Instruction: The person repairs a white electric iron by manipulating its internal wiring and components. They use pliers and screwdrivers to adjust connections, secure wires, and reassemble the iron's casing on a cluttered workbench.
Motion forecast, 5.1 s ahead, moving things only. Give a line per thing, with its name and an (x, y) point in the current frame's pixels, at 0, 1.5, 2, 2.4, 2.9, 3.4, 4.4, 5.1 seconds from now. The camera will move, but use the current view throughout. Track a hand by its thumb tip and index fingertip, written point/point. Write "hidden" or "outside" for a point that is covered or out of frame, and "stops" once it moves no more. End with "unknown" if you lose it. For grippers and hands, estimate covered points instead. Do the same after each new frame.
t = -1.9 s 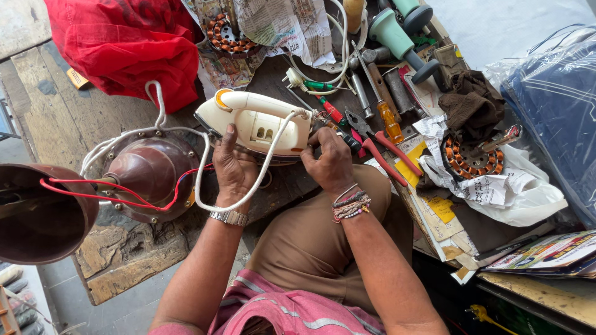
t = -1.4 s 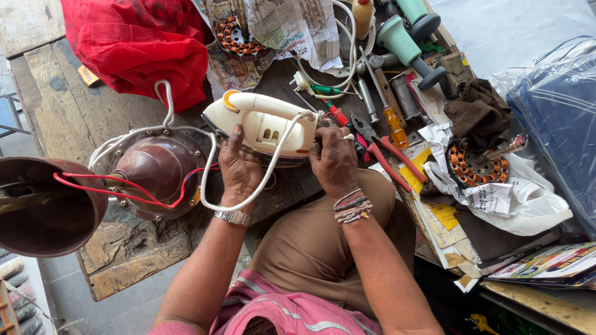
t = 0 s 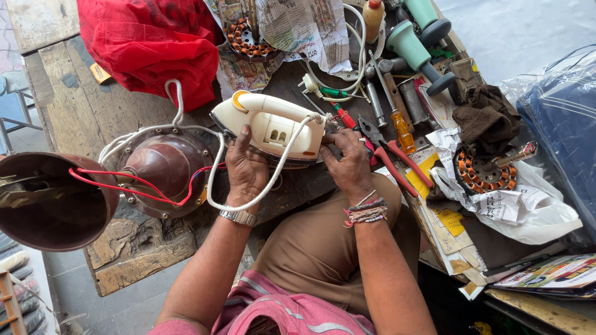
white electric iron body: (271, 126) (270, 126) (270, 125) (270, 126) (271, 124) (270, 126) (294, 118) (373, 123)
left hand: (245, 130)/(248, 122) (245, 130)/(248, 121) (245, 129)/(247, 121) (244, 129)/(247, 121) (237, 131)/(245, 124) (233, 130)/(242, 121) (286, 144)/(275, 135) (319, 146)/(320, 142)
right hand: (319, 148)/(324, 138) (322, 145)/(328, 141) (317, 146)/(325, 139) (322, 145)/(327, 141) (323, 143)/(329, 136) (335, 148)/(336, 145) (329, 150)/(326, 89) (381, 127)/(387, 110)

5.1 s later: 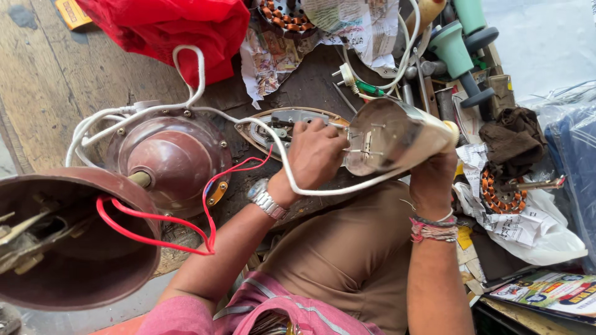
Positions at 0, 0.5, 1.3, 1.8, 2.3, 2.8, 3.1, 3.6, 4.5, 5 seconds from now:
white electric iron body: (402, 136) (399, 140) (394, 139) (392, 138) (394, 138) (408, 139) (421, 141) (426, 135) (432, 142) (431, 146)
metal iron soleplate: (284, 132) (286, 131) (296, 144) (297, 142) (301, 139) (321, 146) (346, 151) (343, 146) (343, 147) (350, 147)
left hand: (342, 152)/(344, 147) (342, 147)/(344, 148) (300, 167)/(282, 133) (265, 137)/(254, 121) (270, 128)/(264, 120) (310, 157)/(304, 124) (348, 198)/(327, 120) (349, 190)/(326, 102) (352, 191)/(328, 111) (359, 192)/(337, 110)
right hand: (411, 141)/(421, 125) (410, 144)/(419, 128) (408, 140)/(419, 125) (403, 141)/(415, 125) (408, 144)/(412, 129) (427, 140)/(431, 125) (439, 137)/(433, 120) (432, 136)/(435, 120) (475, 126)/(450, 114) (469, 124)/(451, 117)

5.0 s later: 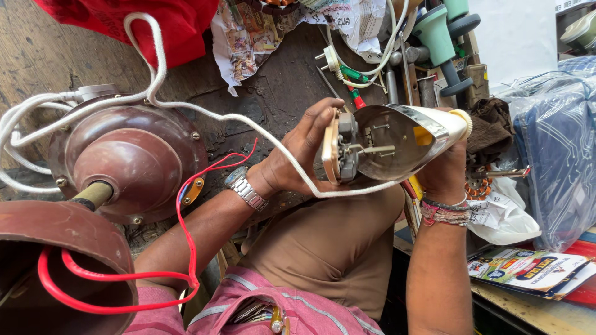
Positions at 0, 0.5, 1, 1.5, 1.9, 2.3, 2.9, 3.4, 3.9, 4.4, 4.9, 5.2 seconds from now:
white electric iron body: (412, 140) (408, 135) (409, 138) (409, 138) (409, 133) (406, 135) (382, 138) (348, 128) (310, 115) (328, 122) stops
metal iron soleplate: (340, 147) (344, 149) (344, 147) (344, 148) (343, 148) (341, 147) (343, 148) (305, 128) hidden hidden hidden hidden
left hand: (345, 192)/(332, 107) (350, 191)/(339, 106) (349, 193)/(337, 107) (348, 192)/(335, 106) (347, 190)/(335, 104) (346, 190)/(331, 101) (346, 187)/(335, 99) (331, 174)/(330, 104) (286, 101)/(284, 79) (307, 106)/(299, 84) (318, 114)/(308, 39) (315, 102)/(315, 58)
right hand: (450, 119)/(432, 111) (453, 119)/(433, 109) (446, 124)/(429, 114) (452, 125)/(432, 113) (429, 125)/(422, 109) (442, 126)/(426, 113) (418, 123)/(408, 118) (383, 142)/(409, 93) (354, 158)/(347, 106) (355, 151)/(353, 111) (337, 181)/(377, 141) (329, 182)/(367, 141)

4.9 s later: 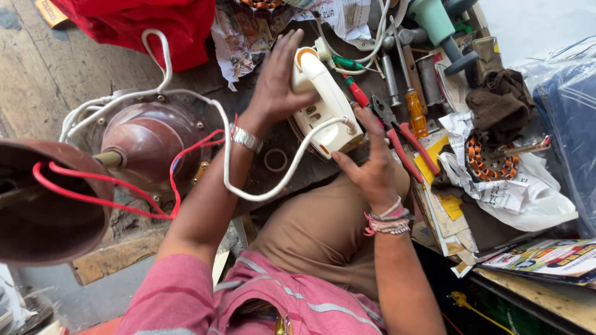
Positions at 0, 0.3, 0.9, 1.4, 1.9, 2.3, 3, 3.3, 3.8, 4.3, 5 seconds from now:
white electric iron body: (324, 102) (320, 103) (321, 109) (314, 107) (317, 113) (313, 104) (308, 89) stops
left hand: (318, 99)/(297, 31) (311, 86)/(305, 47) (310, 93)/(293, 37) (305, 93)/(291, 41) (310, 164)/(292, 124) (326, 169)/(323, 122) (308, 148)/(305, 107) (289, 148)/(302, 105) (314, 137)/(308, 107) stops
right hand: (333, 155)/(363, 110) (327, 157)/(357, 113) (325, 164)/(359, 122) (344, 165)/(380, 129) (385, 144)/(400, 124) (363, 148)/(357, 127) (333, 154)/(334, 140) (322, 165)/(325, 157) (341, 149)/(343, 141) (325, 141)/(327, 123) (325, 145)/(334, 121)

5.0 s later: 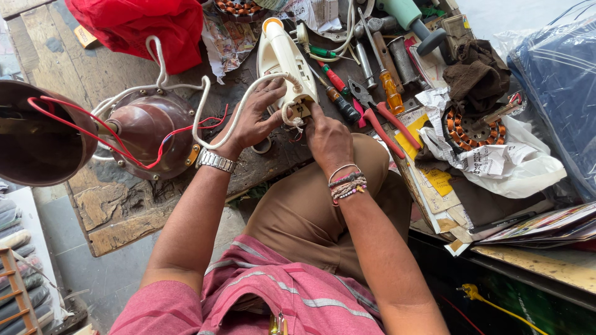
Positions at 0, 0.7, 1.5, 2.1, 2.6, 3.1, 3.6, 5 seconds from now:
green-handled screwdriver: (321, 53) (321, 53) (321, 53) (363, 78) (323, 118) (325, 117) (318, 117) (325, 117)
right hand: (310, 125)/(316, 102) (300, 144)/(290, 117) (324, 45)/(321, 28) (363, 78)/(373, 76) (323, 120)/(328, 111) (324, 119)/(327, 114) (324, 121)/(323, 115) (330, 122)/(328, 113)

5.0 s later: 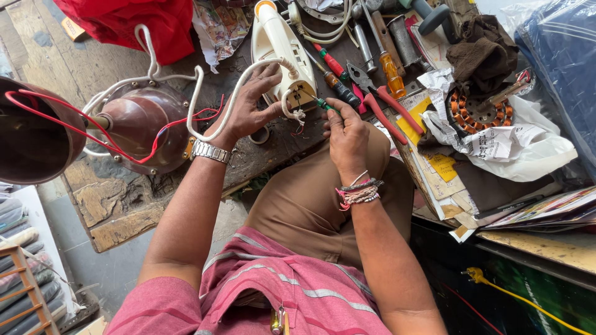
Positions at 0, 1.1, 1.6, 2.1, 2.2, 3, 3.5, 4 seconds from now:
green-handled screwdriver: (323, 105) (321, 107) (319, 109) (320, 110) (319, 109) (348, 115) (292, 132) (303, 116)
left hand: (289, 111)/(283, 74) (285, 108)/(283, 76) (291, 100)/(280, 74) (291, 101)/(282, 74) (291, 101)/(282, 75) (269, 115)/(280, 77) (282, 102)/(278, 79) (282, 102)/(281, 78)
right hand: (329, 110)/(327, 101) (326, 111)/(323, 103) (323, 114)/(321, 103) (325, 115)/(323, 103) (325, 116)/(322, 104) (342, 113)/(345, 112) (282, 133)/(294, 127) (292, 115)/(299, 112)

